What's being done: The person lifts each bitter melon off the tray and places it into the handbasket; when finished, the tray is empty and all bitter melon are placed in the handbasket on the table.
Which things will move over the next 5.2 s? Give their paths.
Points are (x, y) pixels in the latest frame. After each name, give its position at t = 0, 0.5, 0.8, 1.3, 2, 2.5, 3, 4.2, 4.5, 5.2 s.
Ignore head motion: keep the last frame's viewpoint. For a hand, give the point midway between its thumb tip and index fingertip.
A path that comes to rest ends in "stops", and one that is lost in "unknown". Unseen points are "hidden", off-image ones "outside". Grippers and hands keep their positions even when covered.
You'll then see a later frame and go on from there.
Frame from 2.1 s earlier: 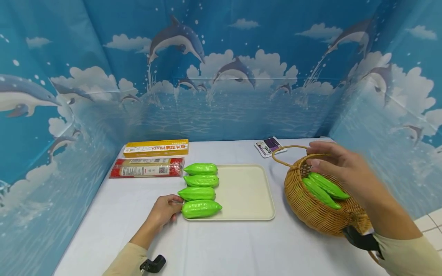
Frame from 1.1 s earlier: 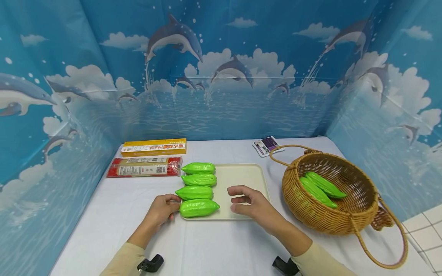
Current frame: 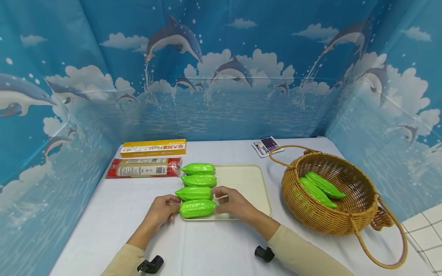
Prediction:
green bitter melon: (198, 209) (198, 209) (198, 208) (198, 209) (198, 209) (204, 200) (214, 191) (256, 167) (274, 161) (306, 156)
right hand: (218, 201) (215, 204) (213, 206) (212, 207) (212, 206) (218, 199) (227, 190) (268, 166) (285, 161) (315, 155)

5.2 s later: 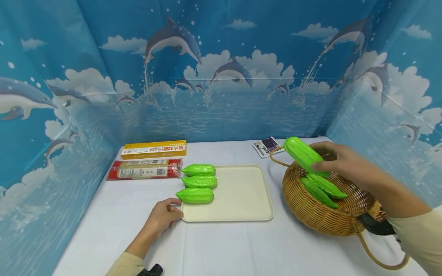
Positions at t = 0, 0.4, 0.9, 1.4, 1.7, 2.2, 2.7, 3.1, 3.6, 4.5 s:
green bitter melon: (306, 156) (315, 158) (322, 171) (324, 179) (324, 180) (318, 185) (317, 191) stops
right hand: (315, 155) (322, 151) (326, 163) (329, 171) (328, 172) (317, 176) (313, 184) (312, 186) (313, 180) (332, 159)

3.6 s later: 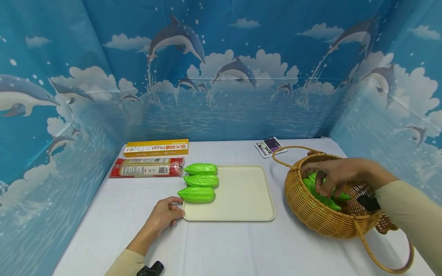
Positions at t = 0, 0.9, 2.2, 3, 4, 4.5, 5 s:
right hand: (316, 182) (336, 161) (256, 186) (226, 184) (215, 194) (213, 196) (211, 195)

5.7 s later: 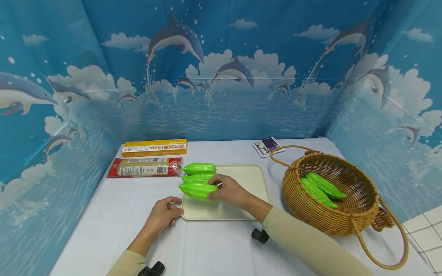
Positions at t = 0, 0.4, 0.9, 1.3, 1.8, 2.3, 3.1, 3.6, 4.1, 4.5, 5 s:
green bitter melon: (198, 190) (202, 187) (209, 186) (219, 180) (245, 168) (271, 157) (305, 151) (310, 155) (315, 159) (323, 165) (327, 177)
left hand: (190, 206) (189, 206) (189, 206) (189, 205) (191, 205) (192, 205) (197, 210) stops
right hand: (213, 190) (216, 188) (222, 186) (231, 180) (259, 169) (284, 158) (318, 150) (322, 154) (325, 156) (333, 160) (331, 169)

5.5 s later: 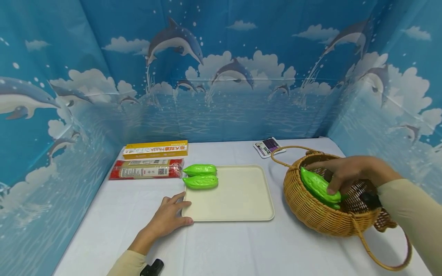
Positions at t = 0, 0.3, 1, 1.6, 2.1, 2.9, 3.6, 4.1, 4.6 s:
right hand: (321, 178) (319, 182) (320, 182) (334, 160) (311, 157) (221, 172) (213, 181) stops

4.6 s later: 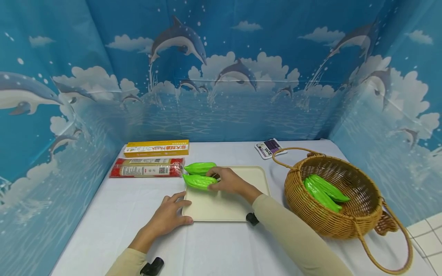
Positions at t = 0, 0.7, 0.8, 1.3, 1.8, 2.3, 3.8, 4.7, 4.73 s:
green bitter melon: (201, 182) (205, 176) (207, 175) (230, 174) (251, 172) (273, 171) (331, 185) stops
right hand: (213, 182) (218, 176) (221, 176) (243, 176) (265, 175) (287, 173) (336, 177) (330, 178) (331, 178)

